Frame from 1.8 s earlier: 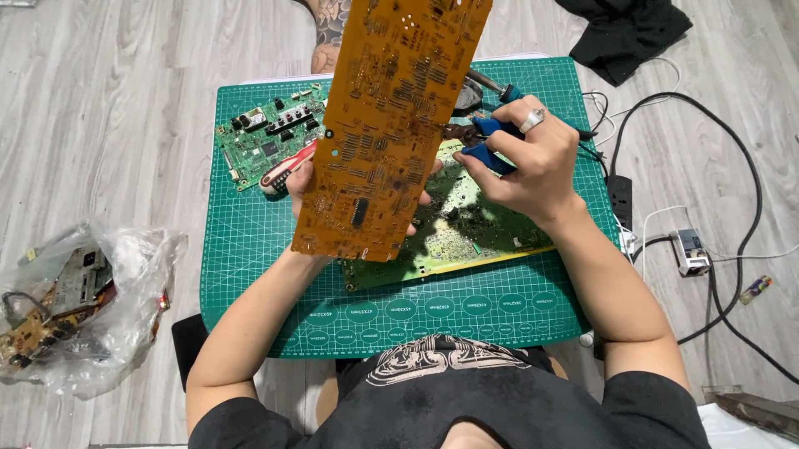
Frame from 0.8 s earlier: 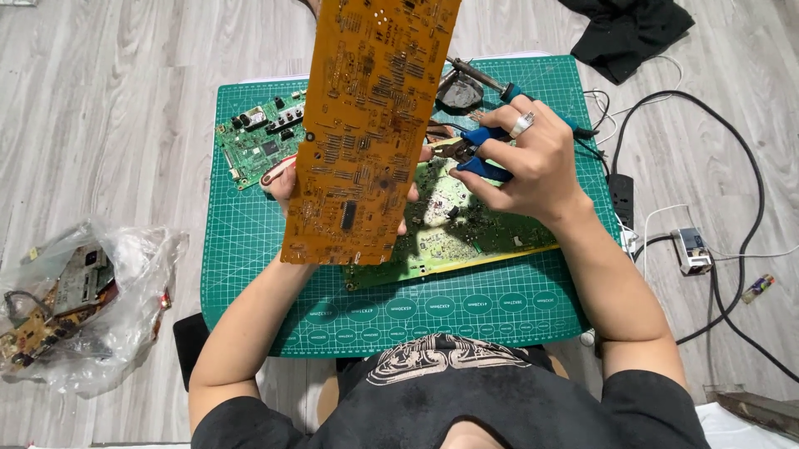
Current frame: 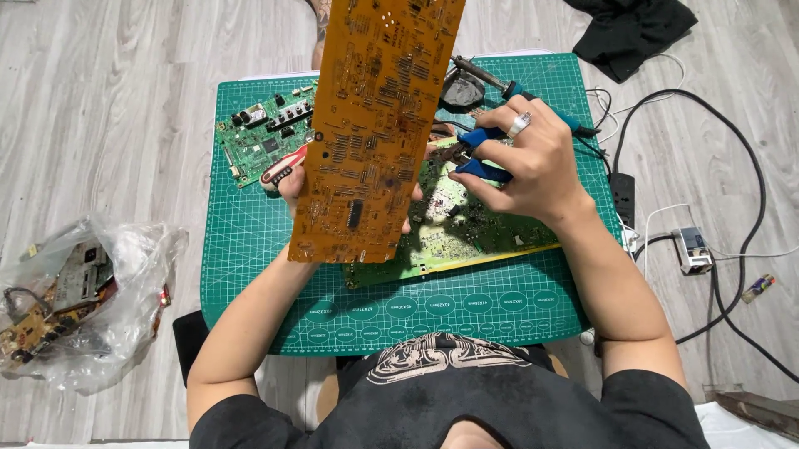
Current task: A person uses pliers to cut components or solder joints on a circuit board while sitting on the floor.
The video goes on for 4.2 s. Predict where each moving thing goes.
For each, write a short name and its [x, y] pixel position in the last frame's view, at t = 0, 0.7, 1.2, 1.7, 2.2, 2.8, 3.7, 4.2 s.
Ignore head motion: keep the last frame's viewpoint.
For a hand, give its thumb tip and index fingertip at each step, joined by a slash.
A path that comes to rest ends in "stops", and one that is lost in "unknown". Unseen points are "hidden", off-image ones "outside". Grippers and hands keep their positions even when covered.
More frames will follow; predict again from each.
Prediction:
long orange circuit board: [375, 115] [367, 114] [380, 117] [377, 119] [375, 125] [338, 122] [290, 142] [301, 145]
blue-handled cutting pliers: [472, 152] [472, 147] [472, 145] [467, 159] [461, 162] [451, 174] [462, 176] [454, 172]
left hand: [320, 147]/[401, 134] [315, 153]/[393, 131] [318, 162]/[396, 140] [322, 187]/[385, 125] [330, 187]/[410, 133] [329, 214]/[366, 106] [381, 250]/[376, 189] [391, 254]/[391, 240]
right hand: [453, 166]/[486, 159] [455, 158]/[487, 153] [452, 156]/[483, 154] [446, 170]/[478, 164] [445, 173]/[470, 170] [444, 189]/[459, 181] [455, 182]/[492, 206] [448, 179]/[483, 189]

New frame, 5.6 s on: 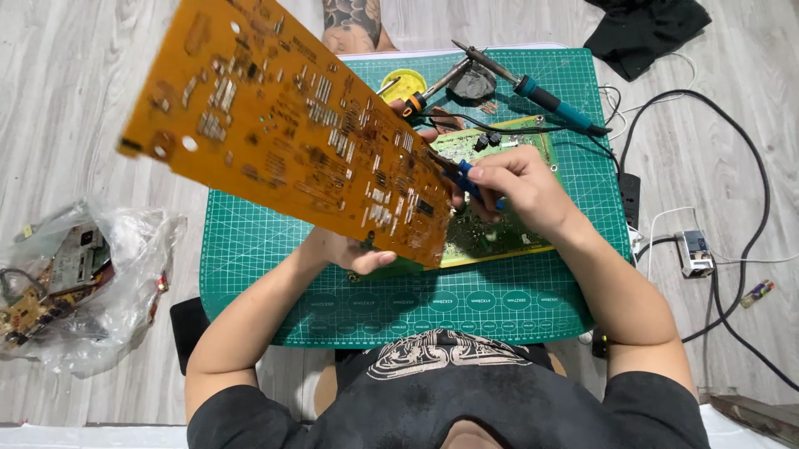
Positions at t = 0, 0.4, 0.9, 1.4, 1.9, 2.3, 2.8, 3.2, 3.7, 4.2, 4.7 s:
long orange circuit board: [293, 131] [288, 133] [299, 116] [294, 107] [329, 105] [340, 115] [336, 108] [332, 100] [314, 100] [307, 96] [318, 96]
blue-handled cutting pliers: [464, 176] [469, 170] [460, 167] [460, 166] [465, 177] [457, 194] [473, 156] [449, 175] [450, 178] [455, 181] [454, 188]
left hand: [393, 248]/[397, 237] [403, 248]/[388, 177] [393, 242]/[350, 97] [387, 232]/[355, 93] [371, 224]/[365, 93] [326, 218]/[381, 121] [313, 194]/[362, 91] [337, 184]/[366, 85] [303, 170]/[344, 74] [293, 164]/[335, 69] [308, 166]/[349, 76]
right hand: [469, 170]/[493, 215] [462, 176]/[493, 202] [452, 180]/[483, 193] [451, 180]/[485, 192] [458, 183]/[487, 209] [476, 168]/[504, 209] [467, 175]/[498, 186] [449, 191]/[464, 184] [450, 193]/[467, 184] [455, 195]/[477, 184] [453, 209]/[467, 194]

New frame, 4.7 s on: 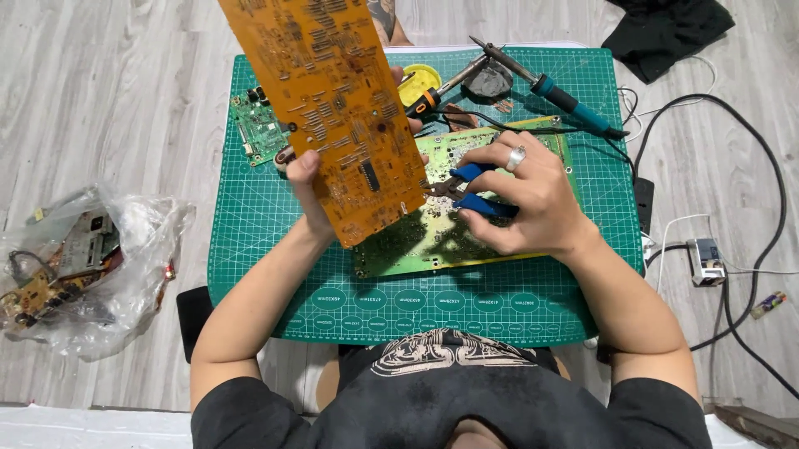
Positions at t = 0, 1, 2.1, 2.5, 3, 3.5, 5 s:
long orange circuit board: [332, 92] [299, 89] [294, 85] [280, 86] [272, 86] [253, 81] [304, 88]
blue-handled cutting pliers: [464, 188] [447, 197] [447, 203] [453, 184] [450, 184] [449, 189] [427, 233]
left hand: [320, 161]/[363, 72] [404, 208]/[350, 72] [407, 190]/[346, 70] [383, 218]/[363, 144] [382, 202]/[344, 119] [369, 187]/[340, 98] [329, 163]/[337, 71]
right hand: [463, 210]/[478, 195] [443, 209]/[469, 208] [450, 205]/[481, 240] [449, 201]/[486, 213] [445, 200]/[480, 210] [443, 204]/[481, 212] [438, 210]/[474, 249]

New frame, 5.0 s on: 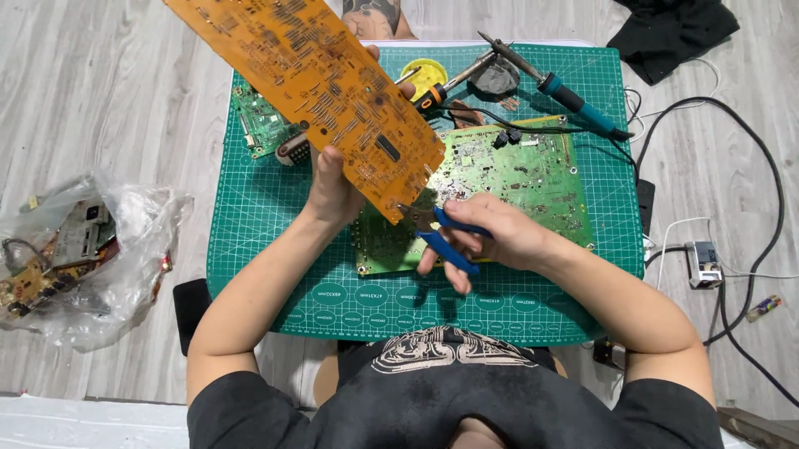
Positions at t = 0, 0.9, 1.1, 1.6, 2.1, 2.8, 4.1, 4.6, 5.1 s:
long orange circuit board: [318, 77] [259, 72] [249, 70] [249, 73] [304, 70] [332, 76] [309, 75] [260, 81] [242, 84]
blue-handled cutting pliers: [437, 229] [454, 201] [451, 198] [454, 201] [443, 214] [431, 229] [476, 186] [457, 192] [456, 195]
left hand: [341, 155]/[352, 61] [370, 171]/[331, 69] [378, 178]/[311, 65] [386, 190]/[312, 71] [370, 164]/[357, 73] [341, 150]/[363, 57] [358, 152]/[350, 46] [385, 173]/[343, 59] [397, 178]/[322, 67]
right hand: [449, 207]/[483, 247] [450, 218]/[467, 212] [448, 215]/[462, 209] [455, 215]/[465, 219] [451, 206]/[463, 238] [442, 202]/[470, 239] [494, 185]/[491, 217] [457, 208]/[478, 194] [453, 209]/[473, 201]

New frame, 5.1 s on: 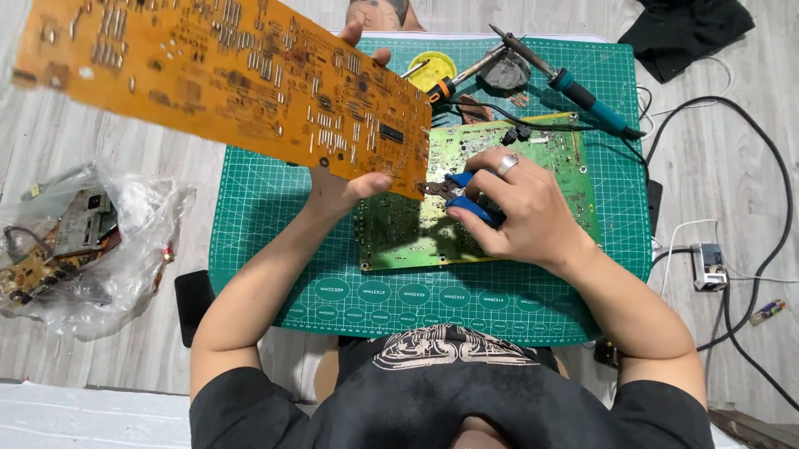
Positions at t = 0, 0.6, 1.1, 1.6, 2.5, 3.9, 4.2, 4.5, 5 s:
long orange circuit board: [240, 77] [236, 134] [240, 137] [241, 158] [239, 119] [242, 214] [231, 165] [246, 146] [315, 77]
blue-handled cutting pliers: [458, 193] [468, 185] [473, 183] [467, 187] [474, 177] [461, 192] [459, 186] [476, 173] [483, 156]
left hand: [398, 175]/[322, 60] [393, 157]/[347, 68] [358, 179]/[333, 132] [392, 159]/[363, 96] [353, 135]/[384, 137] [409, 221]/[279, 99] [400, 204]/[293, 79] [398, 191]/[316, 72] [353, 153]/[355, 47]
right hand: [455, 207]/[476, 199] [460, 196]/[485, 197] [466, 194]/[491, 198] [459, 196]/[485, 205] [464, 186]/[495, 204] [459, 199]/[471, 212] [473, 180]/[485, 226] [477, 174]/[497, 213] [476, 174]/[497, 174]

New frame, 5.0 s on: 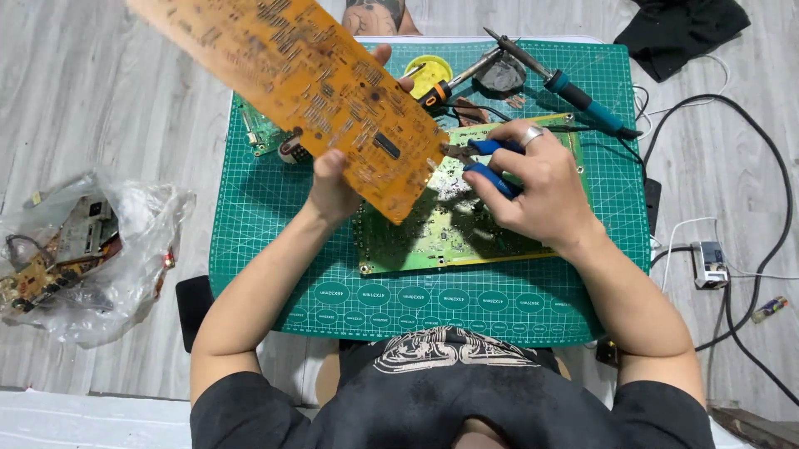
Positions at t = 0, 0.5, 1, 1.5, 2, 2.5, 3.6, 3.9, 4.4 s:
long orange circuit board: [312, 82] [330, 92] [355, 98] [409, 111] [440, 119] [450, 131] [436, 176] stops
blue-handled cutting pliers: [478, 158] [468, 180] [453, 197] [470, 166] [499, 146] [502, 161] [482, 185] stops
left hand: [350, 156]/[351, 53] [294, 146]/[359, 65] [297, 131]/[386, 75] [322, 121]/[404, 86] [321, 150]/[374, 138] [343, 158]/[399, 155] [403, 156]/[459, 180] stops
right hand: [472, 176]/[492, 176] [461, 200]/[493, 201] [444, 210]/[479, 206] [458, 179]/[491, 184] [485, 155]/[515, 170] [483, 172]/[513, 173] [478, 181]/[512, 181] stops

